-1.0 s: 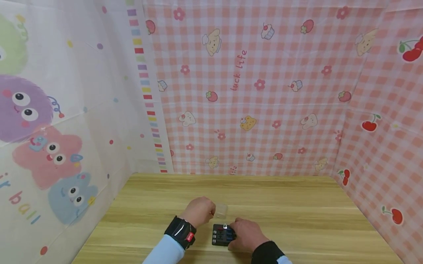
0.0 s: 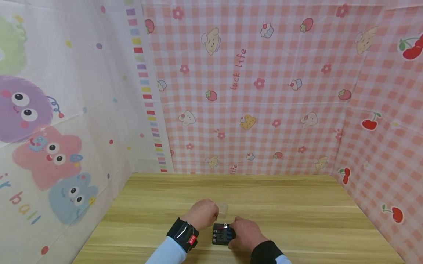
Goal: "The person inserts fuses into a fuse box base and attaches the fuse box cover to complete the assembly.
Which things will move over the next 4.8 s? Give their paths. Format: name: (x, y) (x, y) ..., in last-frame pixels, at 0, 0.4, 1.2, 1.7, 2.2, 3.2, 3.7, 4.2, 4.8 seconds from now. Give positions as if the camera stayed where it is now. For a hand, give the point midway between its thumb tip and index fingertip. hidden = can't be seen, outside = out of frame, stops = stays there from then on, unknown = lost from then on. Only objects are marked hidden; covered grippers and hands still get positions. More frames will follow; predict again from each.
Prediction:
red blade fuse: (216, 216) (217, 219) (220, 224) (221, 226) (221, 228) (222, 229) hidden hidden hidden
left hand: (215, 215) (216, 217) (219, 223) (220, 225) (221, 227) stops

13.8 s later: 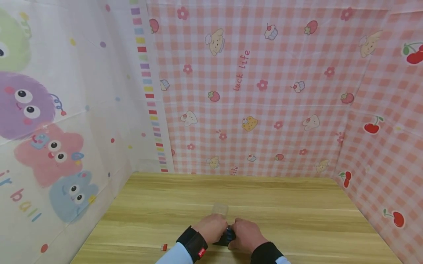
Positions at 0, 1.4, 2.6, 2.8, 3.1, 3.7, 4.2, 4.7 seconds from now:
left hand: (221, 229) (217, 224) (201, 217) (199, 214) (192, 212) (184, 218) (178, 221) (175, 227)

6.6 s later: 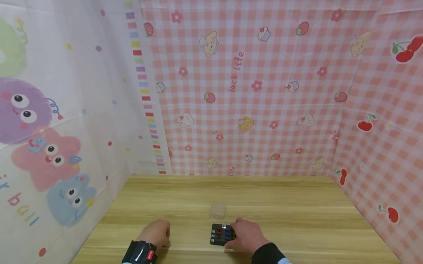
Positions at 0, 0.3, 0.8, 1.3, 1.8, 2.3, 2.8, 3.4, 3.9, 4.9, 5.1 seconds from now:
left hand: (168, 236) (166, 237) (172, 232) (173, 234) (173, 231) stops

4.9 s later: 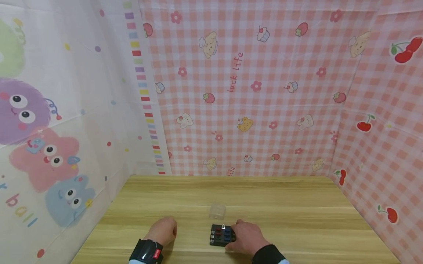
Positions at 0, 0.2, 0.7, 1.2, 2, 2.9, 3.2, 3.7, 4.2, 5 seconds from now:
red blade fuse: (175, 234) (175, 233) (177, 230) (180, 227) (186, 225) (193, 225) (195, 225) (200, 224) (204, 226) (211, 227)
left hand: (174, 231) (174, 231) (176, 229) (181, 224) (185, 224) (193, 223) (194, 223) (199, 223) (203, 224) (208, 225)

